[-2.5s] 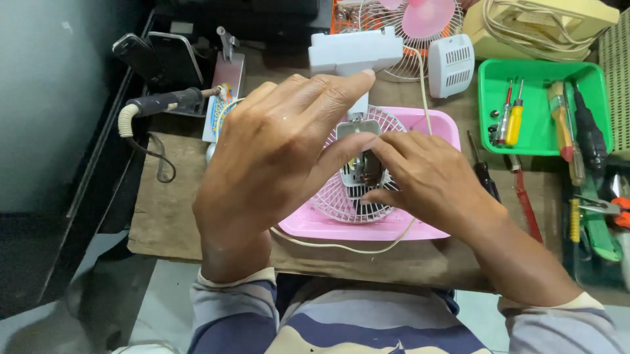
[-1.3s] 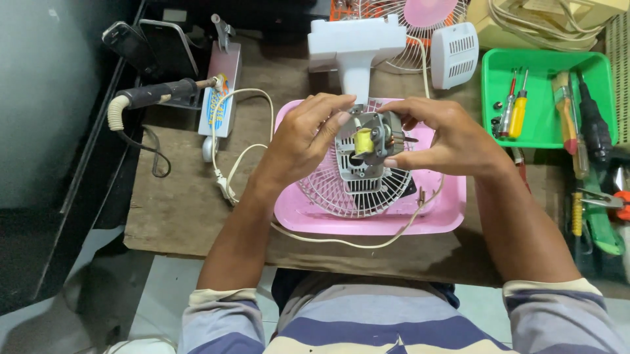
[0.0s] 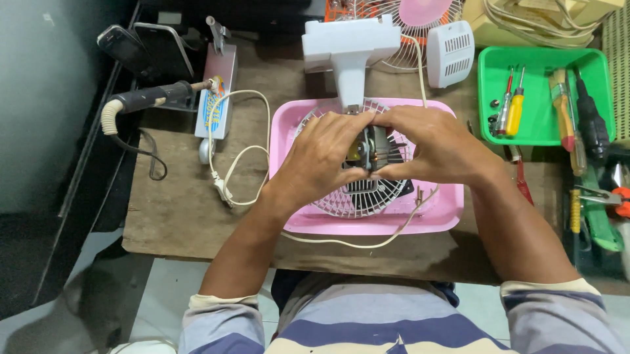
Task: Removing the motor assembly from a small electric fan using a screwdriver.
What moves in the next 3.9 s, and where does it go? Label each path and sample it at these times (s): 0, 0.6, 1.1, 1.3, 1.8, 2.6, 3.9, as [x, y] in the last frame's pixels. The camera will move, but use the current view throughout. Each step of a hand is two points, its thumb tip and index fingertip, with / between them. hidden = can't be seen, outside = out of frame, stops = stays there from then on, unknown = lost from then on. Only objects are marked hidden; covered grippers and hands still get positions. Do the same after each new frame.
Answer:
metal fan motor with yellow coil: [370, 148] [360, 158] stops
black-handled screwdriver: [471, 132] [471, 132] [489, 162] [495, 162] [471, 153] [439, 149] [432, 141]
left hand: [366, 178]/[375, 110] [370, 187]/[367, 132] [369, 185]/[366, 134] [365, 185]/[365, 132] [365, 188]/[354, 129] [365, 186]/[349, 142] [364, 181]/[350, 141]
right hand: [380, 171]/[368, 120] [480, 145]/[479, 136] [477, 177]/[495, 161] [491, 176]/[502, 168] [476, 167]/[471, 151] [439, 158]/[440, 152] [433, 143]/[434, 148]

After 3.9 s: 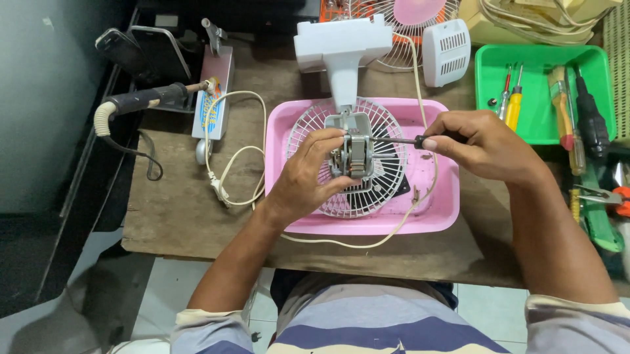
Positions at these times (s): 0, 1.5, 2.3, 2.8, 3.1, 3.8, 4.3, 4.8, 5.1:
black-handled screwdriver: [421, 142] [418, 176] [419, 174] [440, 178] [501, 181] [478, 174] [473, 175] [465, 177] [465, 177]
left hand: [357, 182]/[342, 142] [338, 169]/[351, 135] [339, 166]/[349, 136] [341, 169]/[353, 137] [334, 160]/[347, 134] [324, 113]/[323, 117] [315, 111]/[299, 126] [320, 118]/[316, 119] [319, 118]/[316, 120]
right hand: [427, 143]/[428, 149] [424, 182]/[422, 176] [423, 180]/[426, 175] [447, 185]/[444, 178] [509, 185]/[501, 173] [474, 177]/[486, 168] [412, 160]/[428, 135] [358, 184]/[350, 132] [355, 174]/[357, 120]

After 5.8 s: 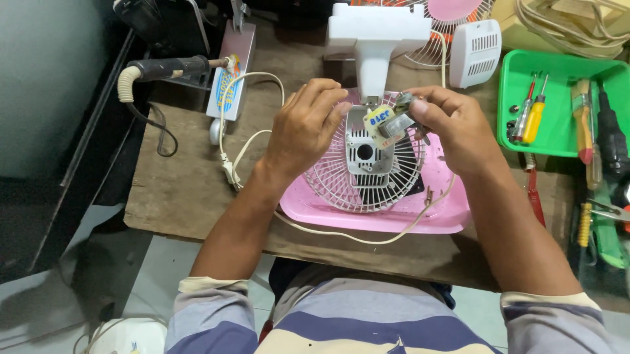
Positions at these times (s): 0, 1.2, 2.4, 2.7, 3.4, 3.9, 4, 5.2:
metal fan motor with yellow coil: [395, 122] [385, 133] [373, 139] [375, 139] stops
left hand: [347, 107]/[347, 96] [363, 149]/[377, 113] [351, 155]/[364, 98] [354, 160]/[362, 100] [349, 173]/[367, 106] [365, 172]/[369, 108] stops
right hand: [414, 107]/[403, 95] [392, 164]/[387, 110] [379, 164]/[387, 130] [380, 164]/[389, 131] [379, 163]/[392, 136] [384, 162]/[392, 136] [385, 162]/[393, 135] [392, 164]/[396, 140]

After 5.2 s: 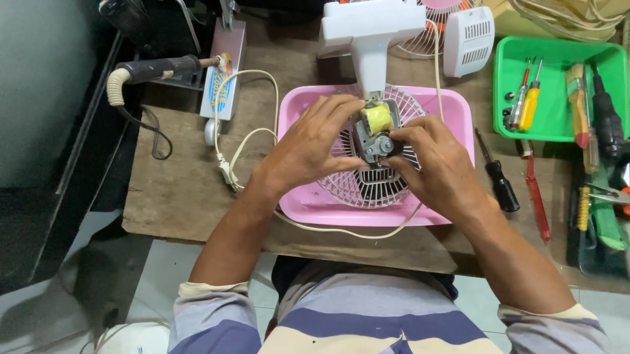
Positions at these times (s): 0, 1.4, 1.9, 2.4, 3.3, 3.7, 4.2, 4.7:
left hand: [365, 166]/[368, 103] [365, 164]/[368, 106] [368, 164]/[371, 104] [367, 161]/[374, 97] [371, 162]/[367, 110] [380, 164]/[364, 105] [365, 163]/[367, 108] [366, 163]/[373, 109]
right hand: [390, 159]/[394, 134] [392, 158]/[395, 134] [394, 157]/[392, 135] [394, 156]/[391, 135] [403, 153]/[401, 137] [407, 152]/[401, 137] [402, 154]/[395, 142] [411, 150]/[406, 139]

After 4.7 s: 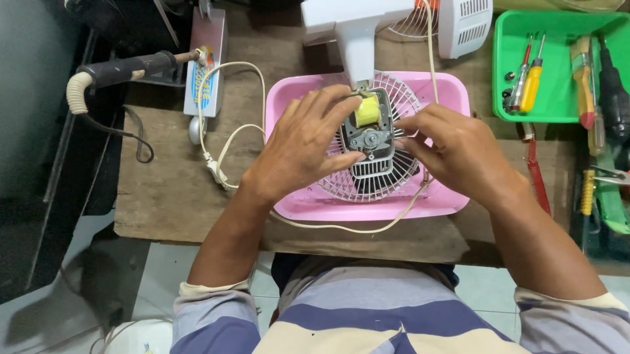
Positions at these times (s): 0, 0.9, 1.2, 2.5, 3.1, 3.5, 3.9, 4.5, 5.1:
left hand: [358, 156]/[362, 100] [363, 160]/[357, 94] [362, 153]/[353, 96] [338, 116]/[333, 88] [342, 146]/[333, 95] [355, 162]/[344, 87] [354, 159]/[345, 86] [359, 159]/[346, 86] [359, 155]/[348, 86]
right hand: [405, 141]/[399, 129] [403, 103]/[397, 93] [392, 98]/[387, 92] [385, 131]/[398, 86] [381, 140]/[386, 118] [368, 141]/[372, 125] [372, 140]/[374, 119] [379, 136]/[378, 117] [373, 139]/[372, 122]

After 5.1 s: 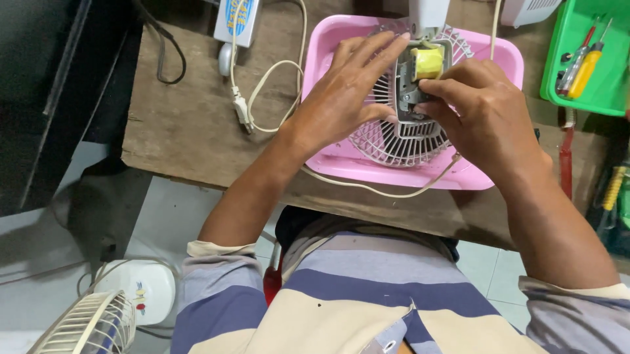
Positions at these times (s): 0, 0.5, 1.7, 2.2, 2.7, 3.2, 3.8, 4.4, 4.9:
small metal screw: [460, 149] [460, 149] [460, 149] [464, 146] [472, 146] [512, 131] [467, 74] [450, 78] [446, 79]
left hand: [396, 121]/[406, 38] [419, 118]/[428, 48] [416, 111]/[428, 51] [418, 112]/[428, 48] [422, 110]/[427, 51] [421, 111]/[428, 50] [423, 109]/[418, 37] [411, 114]/[411, 59] [412, 113]/[409, 60]
right hand: [419, 103]/[423, 83] [531, 80]/[527, 71] [478, 155]/[475, 150] [473, 149]/[471, 154] [471, 154]/[476, 151] [523, 133]/[522, 133] [471, 77]/[476, 74] [458, 86]/[454, 80] [455, 84]/[452, 79]

